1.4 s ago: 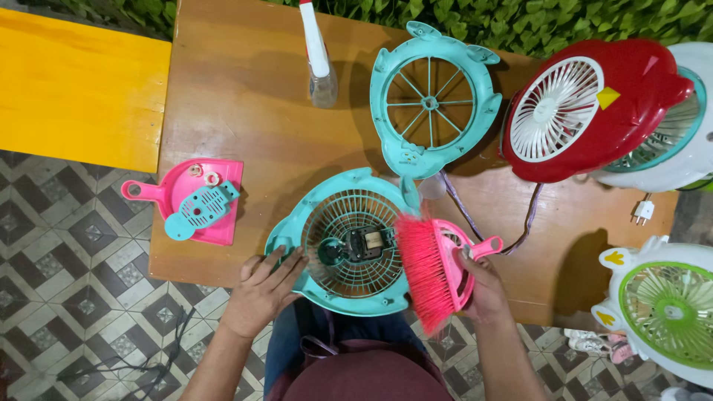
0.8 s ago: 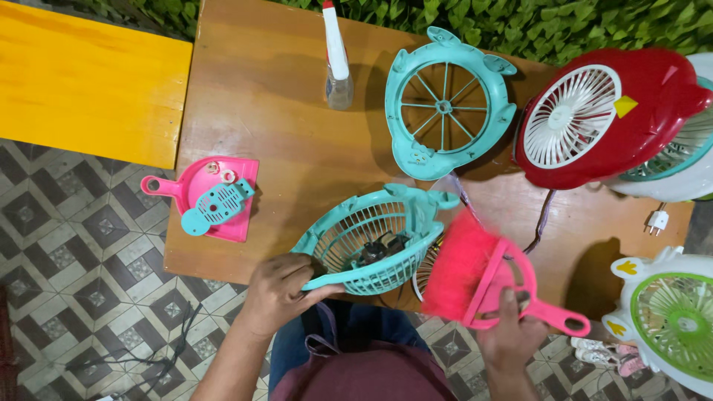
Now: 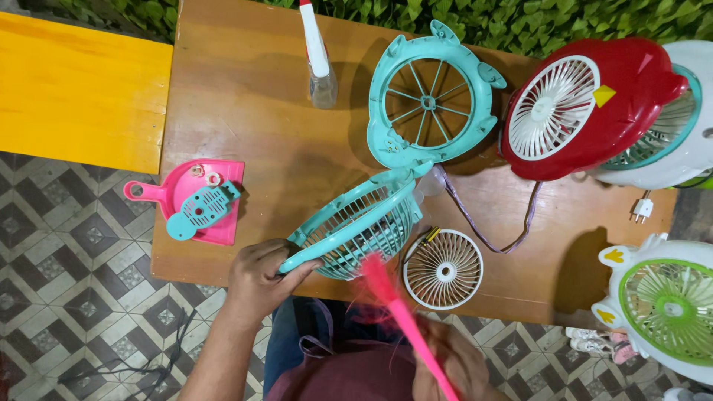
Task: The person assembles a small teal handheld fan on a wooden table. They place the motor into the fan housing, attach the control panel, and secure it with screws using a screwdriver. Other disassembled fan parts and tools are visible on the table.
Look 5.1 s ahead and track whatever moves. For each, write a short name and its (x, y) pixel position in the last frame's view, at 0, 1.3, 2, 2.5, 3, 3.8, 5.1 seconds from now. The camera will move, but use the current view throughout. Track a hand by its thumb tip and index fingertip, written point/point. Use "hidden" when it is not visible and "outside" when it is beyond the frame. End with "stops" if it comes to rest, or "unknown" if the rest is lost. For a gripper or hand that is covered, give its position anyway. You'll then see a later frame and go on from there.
teal fan housing with mesh grille: (359, 226) (322, 226) (319, 226) (317, 227) (318, 230) (329, 247) (335, 304)
pink hand brush: (399, 312) (395, 301) (360, 335) (325, 333) (355, 315) (524, 273) (533, 257)
small black fan motor: hidden (297, 246) (297, 246) (297, 246) (280, 253) hidden (242, 242)
left hand: (322, 262)/(292, 267) (270, 246)/(264, 262) (267, 247)/(265, 255) (263, 249)/(263, 252) (265, 250)/(262, 260) (283, 280)/(264, 290) (300, 369)/(309, 340)
right hand: (418, 343)/(419, 329) (407, 316)/(415, 315) (379, 356)/(377, 328) (340, 340)/(339, 323) (379, 338)/(373, 312) (550, 283)/(546, 279) (271, 265)/(289, 227)

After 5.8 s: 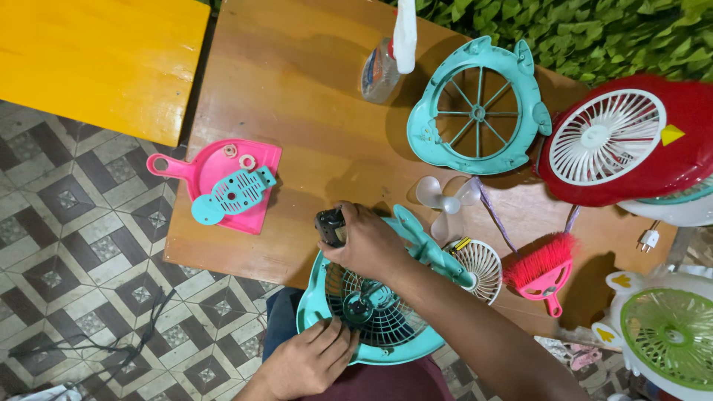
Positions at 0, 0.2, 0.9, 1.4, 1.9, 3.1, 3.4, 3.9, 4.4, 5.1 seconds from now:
teal fan housing with mesh grille: (373, 295) (372, 291) (377, 257) (390, 264) (394, 264) (388, 259) (395, 265) (392, 263) stops
small black fan motor: (331, 226) (344, 227) (407, 244) (401, 255) (395, 265) (398, 248) (386, 247) stops
left hand: (338, 359)/(352, 333) (337, 350)/(354, 322) (327, 312)/(343, 288) (366, 309)/(364, 261) (401, 294)/(401, 264) (370, 269)/(372, 233) (350, 269)/(371, 240) (365, 274)/(368, 246) (373, 271)/(372, 260) (375, 268)/(373, 260)
right hand: (322, 246)/(340, 209) (332, 248)/(354, 202) (385, 250)/(406, 230) (394, 263)/(408, 239) (425, 278)/(409, 246) (423, 264)/(429, 241) (405, 263)/(420, 238) (410, 264)/(423, 239) (417, 265)/(427, 240) (407, 268)/(424, 240)

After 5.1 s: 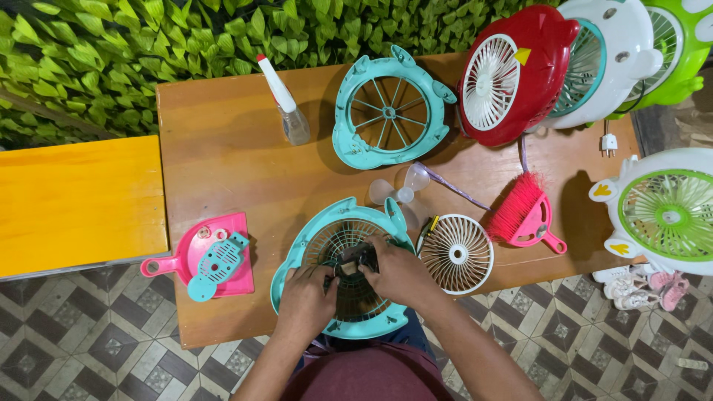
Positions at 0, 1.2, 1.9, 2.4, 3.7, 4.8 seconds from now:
left hand: (335, 280)/(331, 275) (335, 287)/(333, 252) (333, 290)/(335, 251) (334, 288)/(336, 251) (356, 280)/(347, 245) (340, 306)/(329, 281)
right hand: (361, 268)/(370, 239) (359, 269)/(365, 250) (364, 279)/(356, 245) (365, 284)/(359, 245) (398, 260)/(399, 237) (412, 267)/(415, 237)

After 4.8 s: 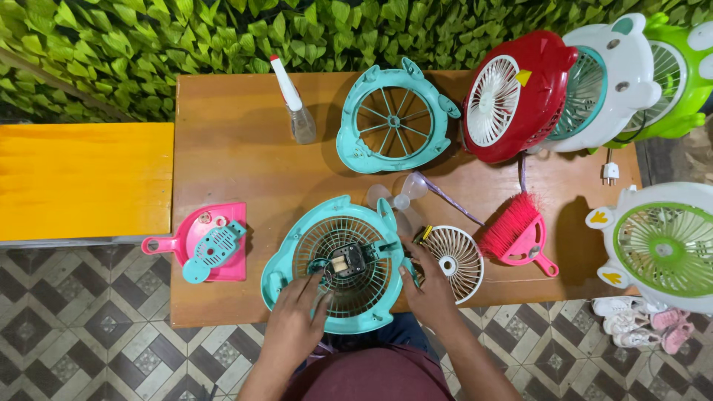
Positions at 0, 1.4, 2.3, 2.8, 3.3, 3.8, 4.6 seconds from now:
teal fan housing with mesh grille: (336, 265) (321, 275) (325, 274) (325, 274) (326, 270) stops
left hand: (327, 300)/(318, 275) (304, 290)/(300, 279) (303, 303)/(300, 278) (312, 301)/(302, 275) (308, 298)/(304, 273) (309, 294)/(305, 270) (310, 286)/(305, 265)
right hand: (401, 270)/(407, 241) (353, 280)/(342, 237) (350, 276)/(338, 241) (352, 276)/(338, 241) (353, 273)/(341, 243) (353, 270)/(341, 241) (355, 274)/(344, 246)

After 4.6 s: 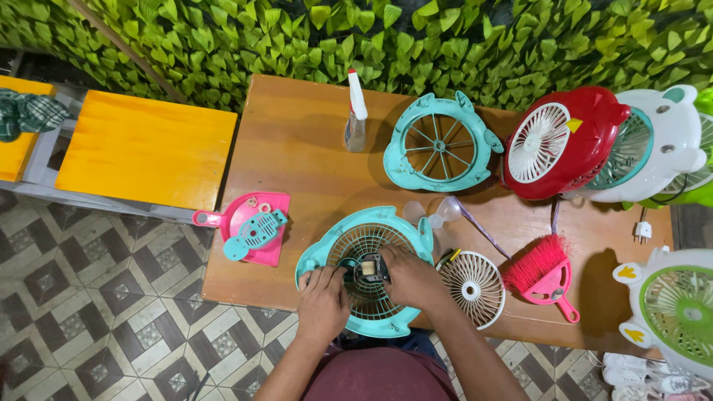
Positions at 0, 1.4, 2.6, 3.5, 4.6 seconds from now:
small black fan motor: (371, 268) (377, 269) (369, 259) (358, 252) (352, 258)
left hand: (343, 287)/(342, 266) (365, 288)/(366, 257) (368, 279)/(353, 245) (339, 263)/(340, 247) (341, 260)/(336, 258)
right hand: (387, 283)/(381, 255) (396, 285)/(388, 258) (382, 267)/(384, 240) (366, 253)/(358, 236) (372, 273)/(371, 258)

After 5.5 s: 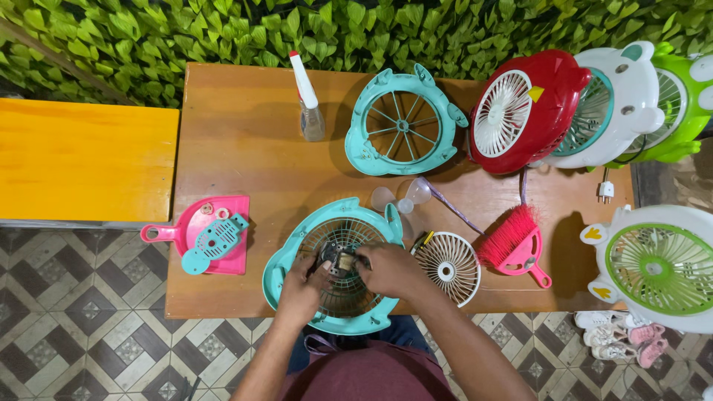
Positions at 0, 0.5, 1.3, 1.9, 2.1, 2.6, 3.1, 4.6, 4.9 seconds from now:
small black fan motor: (340, 260) (347, 256) (351, 252) (353, 255) (352, 255) (354, 251) (342, 255) (351, 264) (356, 273)
left hand: (329, 264)/(330, 254) (333, 244)/(329, 223) (327, 264)/(331, 244) (332, 263)/(333, 247) (332, 264)/(334, 248) (326, 346)/(331, 331) (325, 354)/(325, 335) (332, 275)/(345, 251) (328, 270)/(336, 245)
right hand: (360, 269)/(355, 254) (347, 253)/(347, 239) (356, 256)/(358, 244) (357, 262)/(363, 257) (357, 264)/(363, 258) (357, 268)/(345, 237) (350, 266)/(328, 248) (361, 270)/(358, 249) (365, 264)/(361, 274)

